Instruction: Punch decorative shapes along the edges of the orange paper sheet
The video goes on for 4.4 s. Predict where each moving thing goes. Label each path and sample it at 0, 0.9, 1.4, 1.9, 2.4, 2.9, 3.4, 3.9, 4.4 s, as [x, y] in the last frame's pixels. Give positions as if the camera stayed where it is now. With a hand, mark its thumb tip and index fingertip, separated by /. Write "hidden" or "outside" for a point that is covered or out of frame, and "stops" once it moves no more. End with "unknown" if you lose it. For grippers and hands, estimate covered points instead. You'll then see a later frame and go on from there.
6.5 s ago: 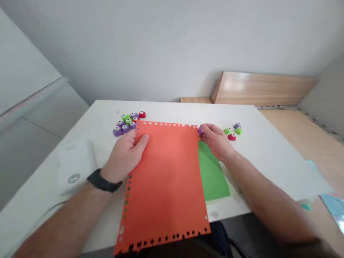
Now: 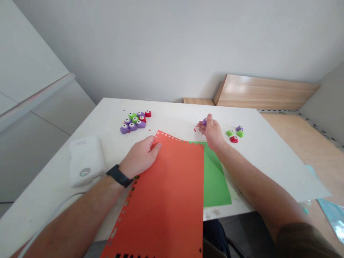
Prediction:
purple craft punch: [205, 122] [220, 122] [216, 122] [212, 122] [212, 121] [211, 122] [213, 120] [213, 121] [217, 121]
right hand: [210, 111]/[204, 121] [224, 113]/[219, 122] unknown

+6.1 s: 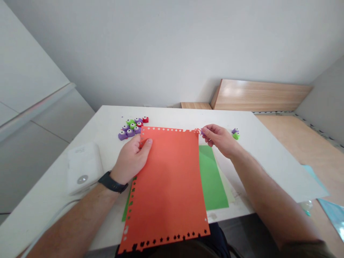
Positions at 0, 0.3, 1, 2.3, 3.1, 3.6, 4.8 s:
right hand: [202, 128]/[203, 132] [203, 133]/[202, 137] [204, 131]/[201, 137] [198, 137]/[197, 141] [197, 136]/[197, 139] [198, 136]/[198, 138] [202, 132]/[200, 135]

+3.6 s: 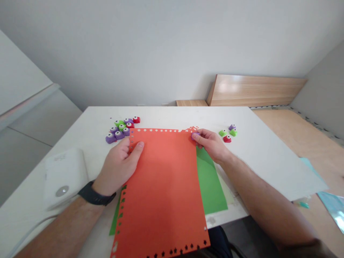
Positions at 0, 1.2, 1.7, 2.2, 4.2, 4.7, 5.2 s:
purple craft punch: [195, 136] [196, 134] [196, 134] [212, 125] [236, 123] [236, 132] [236, 139]
left hand: [146, 142]/[147, 135] [144, 142]/[145, 134] [145, 142]/[146, 135] [146, 141]/[146, 136] [149, 148]/[144, 154] unknown
right hand: [192, 135]/[193, 137] [197, 131]/[195, 134] [196, 132]/[194, 135] [206, 126]/[208, 122] [234, 125]/[236, 119] [240, 136]/[239, 134] [239, 125]/[242, 123]

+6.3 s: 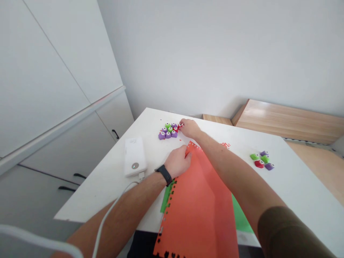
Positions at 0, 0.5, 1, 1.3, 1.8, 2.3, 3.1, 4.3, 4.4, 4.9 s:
orange paper sheet: [200, 199] [200, 198] [201, 196] [202, 191] [202, 186] stops
red craft punch: [181, 127] [202, 127] [229, 149] [232, 150] [235, 150] [232, 152] stops
left hand: [190, 152]/[189, 156] [190, 152]/[188, 156] [191, 150]/[187, 155] [192, 149]/[188, 152] [193, 146]/[191, 147] [193, 145]/[192, 143] stops
right hand: [180, 128]/[180, 125] [202, 128]/[205, 127] [234, 147]/[228, 146] [236, 148]/[232, 146] [235, 149]/[233, 147] [233, 150]/[231, 150] [235, 150]/[232, 151] [235, 150]/[232, 151] [234, 151]/[232, 152] [232, 152]/[229, 151]

